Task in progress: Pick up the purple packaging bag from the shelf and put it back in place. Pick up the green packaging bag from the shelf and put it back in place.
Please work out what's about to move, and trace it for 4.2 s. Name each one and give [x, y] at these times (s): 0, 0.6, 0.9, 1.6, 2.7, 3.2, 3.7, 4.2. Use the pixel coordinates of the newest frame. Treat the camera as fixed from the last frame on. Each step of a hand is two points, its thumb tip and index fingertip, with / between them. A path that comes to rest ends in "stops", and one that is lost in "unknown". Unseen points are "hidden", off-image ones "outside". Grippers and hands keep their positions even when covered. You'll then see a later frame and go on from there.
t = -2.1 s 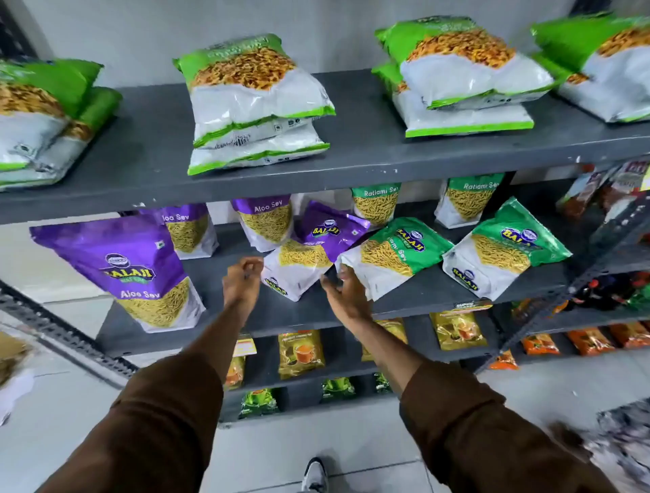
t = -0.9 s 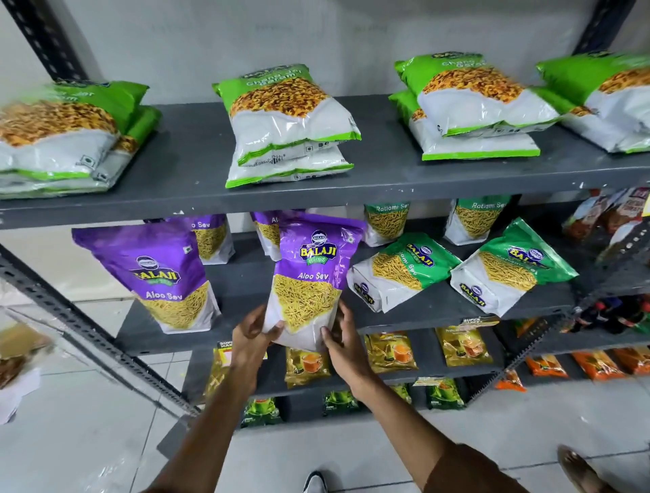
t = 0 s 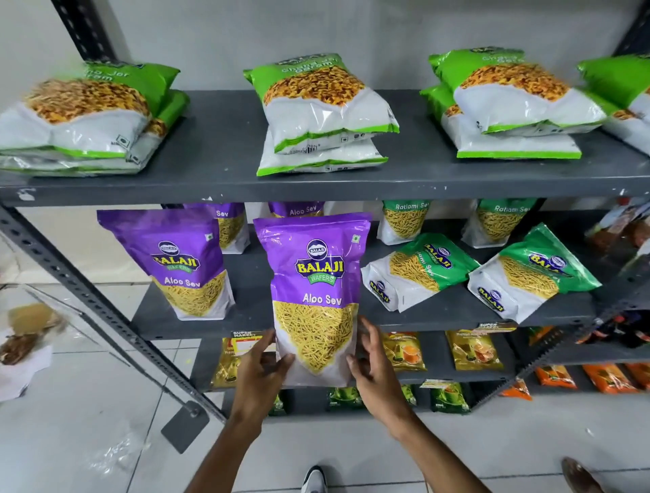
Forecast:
purple Balaji Aloo Sev bag: [315, 297] [302, 261] [299, 266] [290, 265] stops
green Balaji Ratlami Sev bag: [416, 271] [416, 271] [416, 271] [420, 267] [509, 309] [453, 290] [425, 257] [427, 249]
left hand: [291, 354]/[286, 327] [288, 297]/[279, 270] [287, 303]/[272, 275] [393, 263]/[388, 262] [510, 387]/[451, 332] [439, 344]/[424, 315] [416, 294]/[392, 270] [480, 289]/[466, 282]
right hand: [346, 353]/[354, 315] [323, 283]/[328, 264] [323, 289]/[329, 268] [410, 290]/[421, 285] [545, 398]/[543, 346] [474, 348]/[482, 306] [435, 284]/[441, 262] [495, 281]/[511, 259]

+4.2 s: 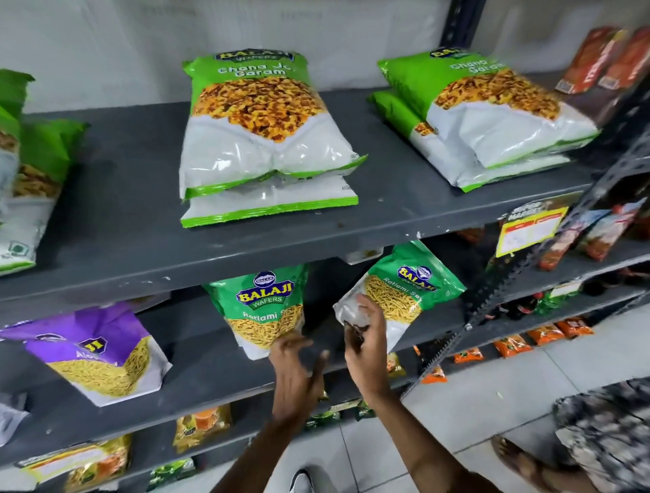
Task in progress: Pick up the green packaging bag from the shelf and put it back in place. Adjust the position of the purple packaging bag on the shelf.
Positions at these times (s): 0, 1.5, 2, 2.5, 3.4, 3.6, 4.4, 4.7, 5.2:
green Balaji Ratlami Sev bag: [263, 308] [263, 308] [263, 308] [263, 308] [263, 308] [263, 308] [263, 308] [269, 305] [276, 304]
green Balaji Ratlami Sev bag: [399, 293] [430, 353] [414, 319] [409, 271] [414, 276] [411, 274] [422, 274] stops
left hand: [329, 344]/[316, 335] [437, 454]/[403, 411] [414, 378]/[399, 352] [408, 315]/[378, 296] [408, 317]/[385, 299] [406, 315]/[382, 296] [298, 344]/[275, 340] [259, 331]/[223, 319] [265, 327]/[247, 314]
right hand: [351, 325]/[363, 297] [470, 434]/[474, 382] [446, 373]/[446, 334] [437, 312]/[435, 281] [429, 313]/[440, 289] [427, 311]/[435, 290] [335, 336]/[336, 319] [288, 325]/[303, 303] [290, 322]/[302, 308]

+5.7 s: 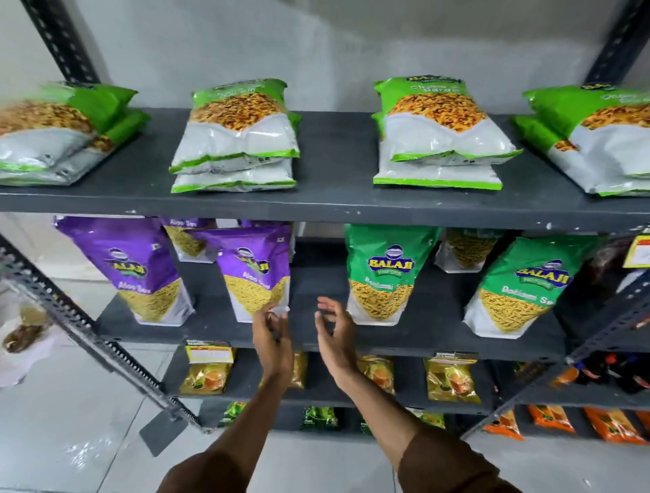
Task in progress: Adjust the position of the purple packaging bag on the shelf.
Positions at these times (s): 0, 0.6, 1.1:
left hand: [284, 313]/[280, 303] [246, 301]/[228, 282] [236, 306]/[223, 282]
right hand: [317, 315]/[318, 300] [260, 300]/[282, 282] [248, 304]/[277, 282]

